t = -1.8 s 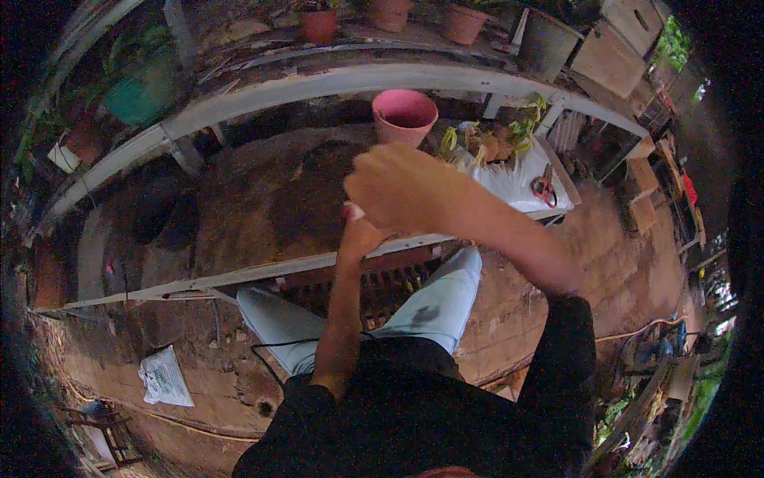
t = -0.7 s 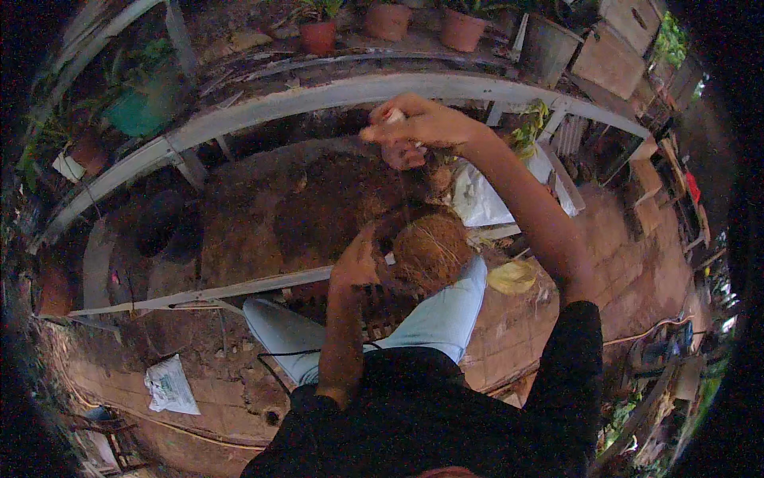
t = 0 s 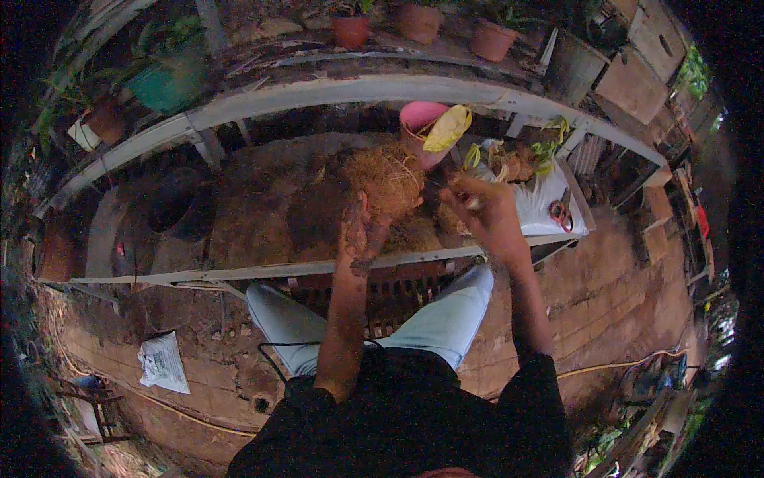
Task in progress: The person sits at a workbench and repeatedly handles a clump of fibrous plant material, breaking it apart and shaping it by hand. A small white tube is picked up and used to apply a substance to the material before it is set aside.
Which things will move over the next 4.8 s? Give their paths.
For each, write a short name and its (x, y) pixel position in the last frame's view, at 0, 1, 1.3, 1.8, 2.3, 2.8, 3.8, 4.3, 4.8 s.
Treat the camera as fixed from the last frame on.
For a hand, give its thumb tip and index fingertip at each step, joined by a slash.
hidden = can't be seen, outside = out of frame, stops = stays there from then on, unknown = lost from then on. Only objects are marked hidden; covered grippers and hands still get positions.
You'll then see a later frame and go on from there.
coir fibre ball with yellow-leaved plant: (386, 182) (427, 207) (430, 215) (390, 185) (388, 181) (397, 191) (437, 232) (442, 244) (435, 248)
small white thread spool: (472, 203) (432, 179) (431, 148) (445, 197) (455, 243) (456, 225) (455, 164) (455, 147) (472, 160)
left hand: (361, 208)/(368, 181) (431, 230)/(411, 185) (433, 253)/(414, 188) (369, 223)/(363, 190) (379, 201)/(369, 185) (407, 209)/(389, 177) (413, 246)/(409, 201) (418, 257)/(419, 214) (406, 270)/(422, 221)
right hand: (448, 201)/(453, 186) (437, 198)/(433, 183) (413, 172)/(420, 169) (451, 184)/(446, 182) (437, 232)/(449, 233) (415, 219)/(426, 207) (420, 214)/(456, 188) (418, 185)/(461, 170) (424, 205)/(471, 184)

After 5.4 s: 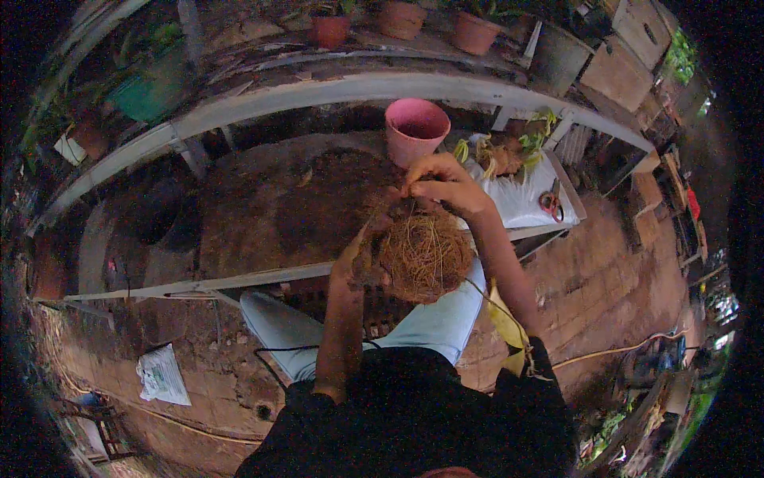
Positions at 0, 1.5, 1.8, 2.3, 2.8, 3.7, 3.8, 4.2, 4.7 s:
coir fibre ball with yellow-leaved plant: (424, 256) (366, 185) (369, 189) (337, 189) (364, 196) (416, 205) (415, 205) (414, 218) (430, 228)
small white thread spool: hidden hidden hidden hidden (416, 225) (391, 154) (393, 153) (356, 164) (377, 214)
left hand: (388, 282)/(397, 209) (314, 205)/(368, 173) (340, 217)/(350, 191) (313, 217)/(328, 192) (349, 205)/(344, 191) (387, 219)/(374, 184) (392, 222)/(375, 186) (371, 219)/(357, 197) (409, 232)/(410, 201)
right hand: (412, 193)/(407, 191) (411, 201)/(407, 187) (416, 195)/(414, 181) (413, 209)/(407, 201) (406, 226)/(414, 208) (391, 183)/(398, 172) (397, 183)/(402, 173) (372, 174)/(353, 146) (392, 61)/(390, 41)

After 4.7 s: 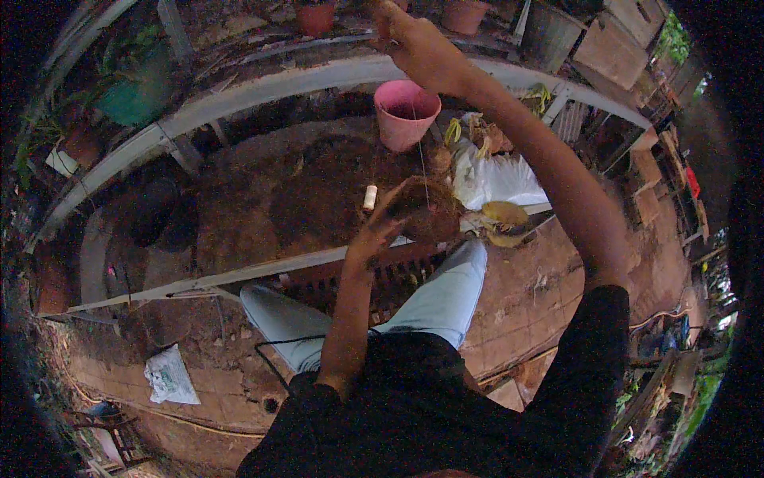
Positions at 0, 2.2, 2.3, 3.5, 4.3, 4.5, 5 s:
coir fibre ball with yellow-leaved plant: (426, 210) (330, 190) (334, 189) (295, 172) (415, 199) (415, 205) (336, 181)
small white thread spool: (370, 198) (501, 162) (488, 175) (419, 315) (427, 125) (404, 125) (485, 151)
left hand: (405, 216)/(404, 184) (279, 181)/(329, 163) (281, 177)/(328, 159) (273, 193)/(287, 164) (407, 224)/(382, 169) (383, 225)/(375, 197) (305, 186)/(350, 156)
right hand: (378, 43)/(375, 23) (483, 172)/(481, 160) (474, 180)/(476, 174) (417, 321)/(411, 303) (440, 136)/(427, 129) (397, 154)/(402, 139) (471, 125)/(468, 134)

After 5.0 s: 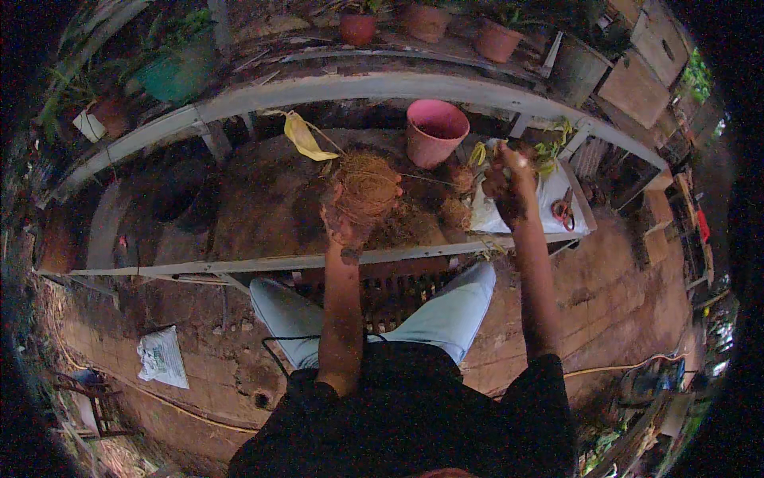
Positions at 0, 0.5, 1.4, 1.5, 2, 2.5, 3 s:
coir fibre ball with yellow-leaved plant: (364, 185) (392, 195) (440, 198) (440, 203) (432, 199) (424, 194) (410, 188)
small white thread spool: (506, 173) (501, 206) (395, 249) (396, 256) (466, 219) (496, 183) (479, 198)
left hand: (336, 186)/(379, 164) (376, 199)/(376, 185) (386, 221)/(392, 203) (390, 220)/(396, 201) (402, 209)/(419, 193) (411, 215)/(406, 188) (432, 215)/(395, 171)
right hand: (495, 148)/(492, 156) (466, 206)/(480, 209) (367, 251)/(390, 246) (365, 252)/(393, 249) (423, 206)/(440, 214) (479, 161)/(474, 172) (471, 171)/(467, 182)

